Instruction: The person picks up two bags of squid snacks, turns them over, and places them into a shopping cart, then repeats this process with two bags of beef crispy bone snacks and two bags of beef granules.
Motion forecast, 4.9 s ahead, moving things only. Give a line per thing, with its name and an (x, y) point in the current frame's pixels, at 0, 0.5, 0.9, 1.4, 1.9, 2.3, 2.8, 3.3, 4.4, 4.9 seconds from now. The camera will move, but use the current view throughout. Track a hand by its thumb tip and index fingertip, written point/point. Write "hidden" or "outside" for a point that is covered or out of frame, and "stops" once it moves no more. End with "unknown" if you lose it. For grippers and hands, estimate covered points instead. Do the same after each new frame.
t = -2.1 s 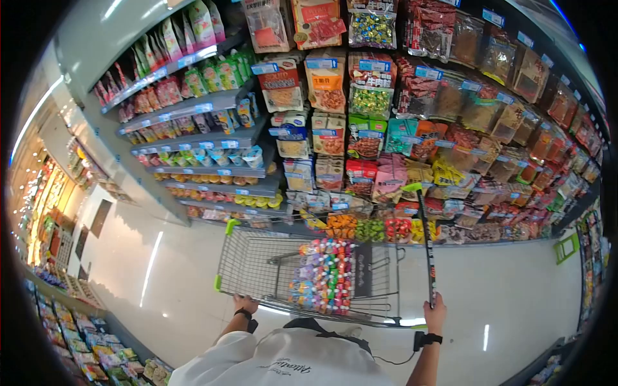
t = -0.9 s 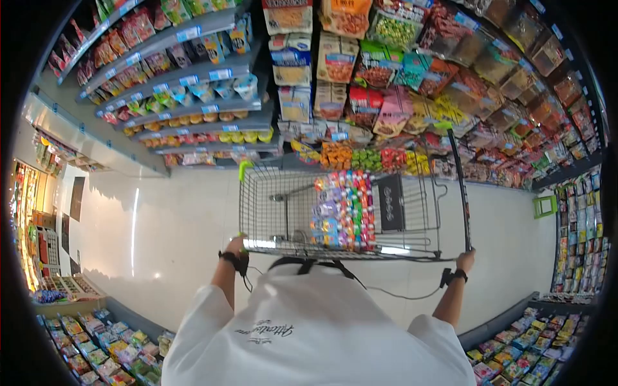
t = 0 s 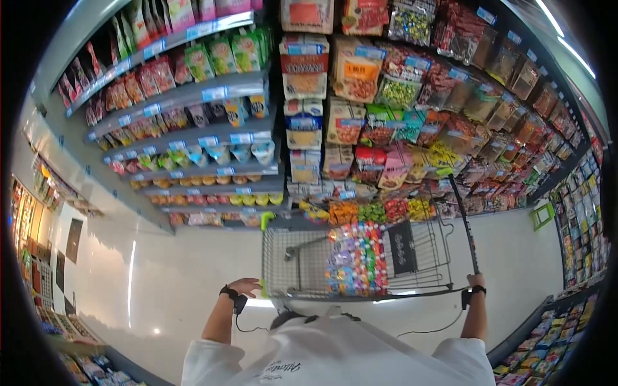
red and cream squid snack bag: (305, 70) (305, 70) (305, 70) (305, 71) (306, 71) (309, 74) (308, 107) (327, 229) (426, 262) (376, 257)
red and cream squid snack bag: hidden hidden hidden hidden hidden hidden (280, 94) (278, 220) (294, 223) (178, 161)
left hand: (258, 290)/(262, 280) (270, 146)/(267, 126) (289, 84)/(275, 81) (298, 74)/(295, 74) (308, 76)/(305, 75) (303, 71)/(302, 71) (296, 105)/(298, 102) (281, 242)/(285, 226) (279, 247)/(275, 232) (171, 183)/(167, 178)
right hand: (471, 275)/(479, 273) (371, 148)/(369, 136) (325, 85)/(337, 75) (315, 68)/(325, 57) (316, 69)/(324, 61) (316, 71)/(326, 71) (315, 107)/(323, 98) (348, 233)/(350, 223) (448, 270)/(444, 260) (399, 261)/(397, 251)

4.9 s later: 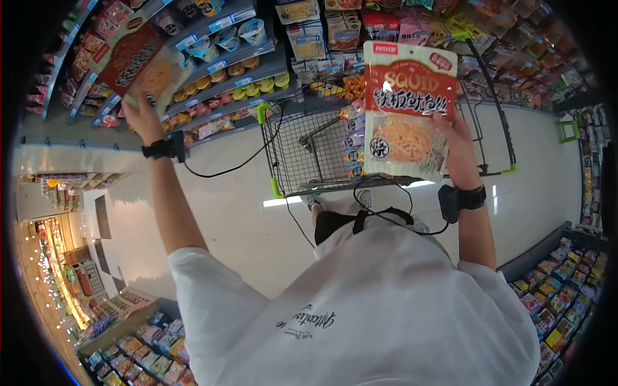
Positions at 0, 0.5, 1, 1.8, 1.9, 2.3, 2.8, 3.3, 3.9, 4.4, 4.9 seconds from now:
red and cream squid snack bag: (408, 111) (314, 109) (304, 117) (477, 147) (477, 153) (466, 142) (453, 175) (422, 145) (409, 158) (444, 137) (453, 140)
red and cream squid snack bag: (142, 66) (91, 166) (232, 143) (432, 128) (437, 132) (426, 132) (407, 134) (376, 126) (381, 135) (363, 128) (366, 133)
left hand: (139, 90)/(136, 89) (98, 170)/(98, 175) (236, 169)/(236, 158) (408, 147)/(403, 126) (413, 146)/(403, 123) (424, 157)/(396, 120) (418, 157)/(385, 117) (385, 155)/(395, 137) (397, 182)/(385, 142) (330, 177)/(352, 144) (322, 168)/(330, 152)
right hand: (441, 115)/(435, 105) (336, 105)/(337, 97) (334, 106)/(332, 92) (489, 165)/(471, 143) (482, 167)/(467, 147) (460, 156)/(448, 143) (465, 157)/(430, 148) (420, 181)/(427, 127) (415, 188)/(403, 146) (463, 151)/(442, 142) (481, 150)/(461, 144)

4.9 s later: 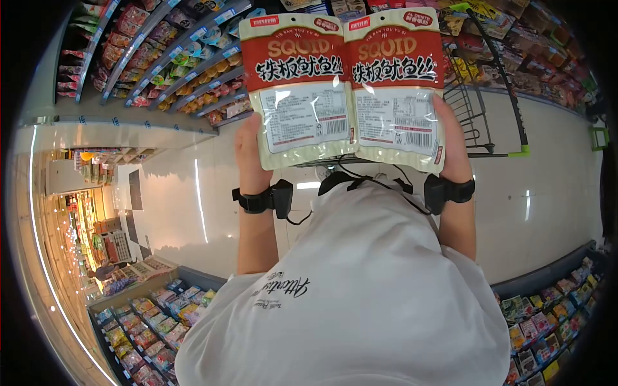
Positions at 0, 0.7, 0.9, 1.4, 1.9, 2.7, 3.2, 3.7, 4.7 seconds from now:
red and cream squid snack bag: (396, 89) (382, 93) (377, 95) (352, 103) (343, 100) (373, 72) (381, 63) (404, 64) (444, 59)
red and cream squid snack bag: (297, 89) (287, 98) (273, 105) (272, 124) (255, 123) (257, 102) (254, 94) (244, 104) (218, 138)
left hand: (251, 119)/(267, 108) (238, 129)/(258, 124) (221, 139)/(240, 135) (249, 154)/(246, 136) (236, 154)/(231, 138) (241, 142)/(233, 123) (233, 132)/(230, 111) (227, 137)/(231, 114) (239, 134)/(262, 111)

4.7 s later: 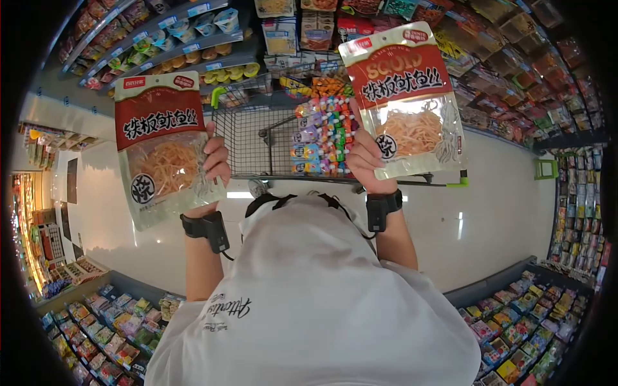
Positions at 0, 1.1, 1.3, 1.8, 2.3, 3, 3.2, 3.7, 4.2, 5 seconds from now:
red and cream squid snack bag: (406, 99) (348, 94) (326, 84) (293, 55) (291, 72) (300, 118) (308, 111) (256, 115) (282, 105) (209, 107)
red and cream squid snack bag: (166, 147) (218, 113) (226, 101) (272, 147) (268, 156) (251, 140) (215, 117) (189, 114) (134, 122) (176, 100)
left hand: (188, 144)/(215, 123) (181, 138)/(186, 132) (207, 138)/(204, 129) (237, 145)/(213, 115) (253, 171)/(257, 151) (233, 151)/(242, 143) (202, 128)/(209, 122) (175, 121)/(182, 120) (143, 117)/(152, 109) (174, 120)/(179, 118)
right hand: (378, 128)/(351, 107) (372, 123)/(372, 111) (341, 125)/(345, 110) (322, 133)/(316, 118) (314, 136)/(296, 130) (310, 131)/(310, 117) (316, 127)/(318, 118) (259, 121)/(262, 116) (253, 104)/(229, 102) (212, 109)/(215, 109)

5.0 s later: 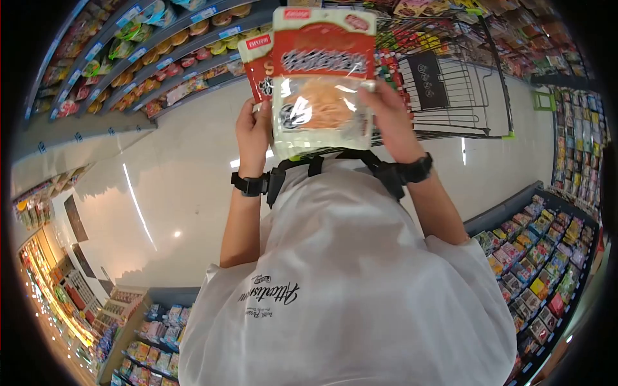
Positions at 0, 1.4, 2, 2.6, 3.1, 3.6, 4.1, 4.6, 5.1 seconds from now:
left hand: (266, 106)/(270, 101) (321, 76)/(318, 60) (306, 84)/(290, 82) (315, 82)/(309, 85) (305, 80)/(299, 81) (264, 125)/(256, 118) (290, 128)/(282, 131) unknown
right hand: (366, 91)/(360, 89) (324, 90)/(318, 99) (330, 89)/(328, 93) (336, 83)/(336, 88) (340, 91)/(335, 95) (410, 118)/(409, 118) (430, 131)/(431, 130) unknown

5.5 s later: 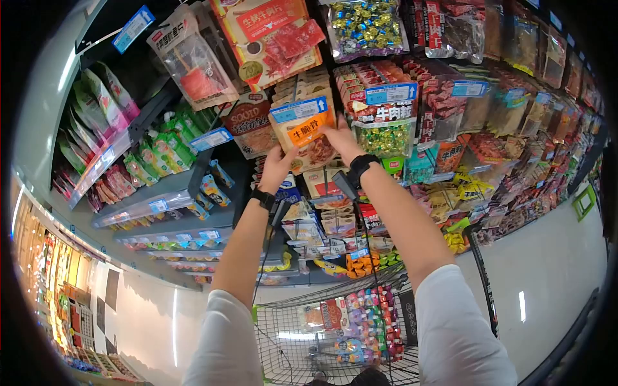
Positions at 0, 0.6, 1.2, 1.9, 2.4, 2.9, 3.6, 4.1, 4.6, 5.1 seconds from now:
tan and orange beef crispy bone bag: (308, 133) (306, 135) (306, 135) (298, 234) (211, 364) (206, 370) (220, 367) (218, 371) (208, 369) (213, 367)
tan and orange beef crispy bone bag: hidden hidden hidden (252, 235) (179, 360) (177, 364) (172, 364) (179, 371) (172, 370) (172, 368)
left hand: (295, 148)/(295, 147) (293, 147)/(290, 143) (289, 145)/(285, 134) (264, 234)/(272, 222) (192, 374)/(191, 354) (177, 372)/(190, 365) (161, 370)/(169, 363) (169, 374)/(178, 369) (166, 377)/(174, 370) (162, 377)/(170, 370)
right hand: (319, 127)/(339, 113) (315, 133)/(337, 113) (315, 122)/(329, 113) (299, 228)/(302, 208) (209, 380)/(215, 360) (214, 383)/(219, 377) outside/(225, 377) outside/(227, 377) outside/(211, 371) outside/(216, 367)

